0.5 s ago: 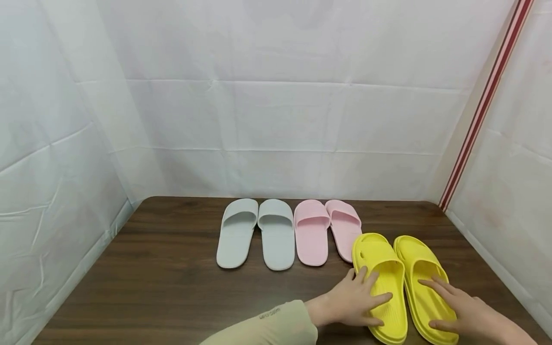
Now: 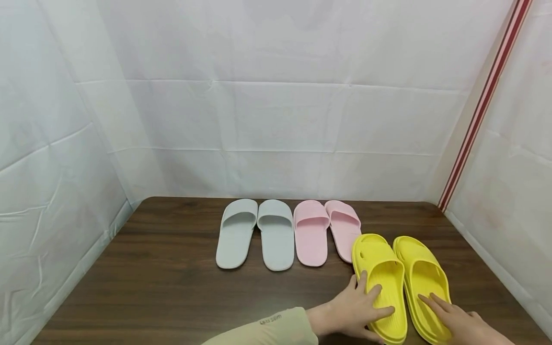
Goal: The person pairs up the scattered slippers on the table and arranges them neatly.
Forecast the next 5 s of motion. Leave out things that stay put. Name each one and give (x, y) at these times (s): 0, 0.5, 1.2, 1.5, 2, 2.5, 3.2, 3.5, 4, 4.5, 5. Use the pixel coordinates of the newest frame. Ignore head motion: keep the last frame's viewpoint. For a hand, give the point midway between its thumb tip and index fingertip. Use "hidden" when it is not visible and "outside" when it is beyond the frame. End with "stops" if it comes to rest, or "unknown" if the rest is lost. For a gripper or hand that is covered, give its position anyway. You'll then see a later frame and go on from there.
yellow slipper: (380, 287) (386, 288) (391, 275) (391, 271) (391, 270) (391, 266) (392, 261) (389, 252) (381, 236) (379, 233) (378, 232)
yellow slipper: (424, 289) (424, 289) (430, 279) (430, 277) (431, 276) (430, 273) (431, 265) (426, 257) (416, 238) (413, 233) (414, 233)
left hand: (378, 319) (381, 320) (387, 305) (388, 299) (393, 318) (394, 314) (399, 310) (394, 297) (385, 274) (383, 268) (380, 266)
right hand: (411, 312) (409, 312) (414, 297) (414, 294) (417, 308) (416, 307) (415, 295) (414, 285) (404, 264) (401, 257) (404, 260)

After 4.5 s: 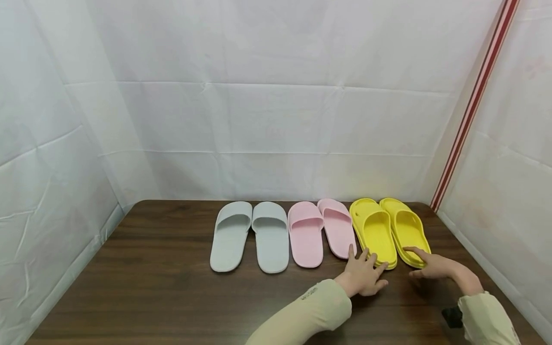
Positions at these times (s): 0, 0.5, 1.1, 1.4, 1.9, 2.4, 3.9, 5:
left hand: (378, 268) (374, 266) (374, 266) (365, 262) (330, 251) (313, 252) (305, 265) unknown
right hand: (395, 257) (398, 260) (396, 259) (388, 255) (361, 254) (337, 250) (329, 258) (328, 255)

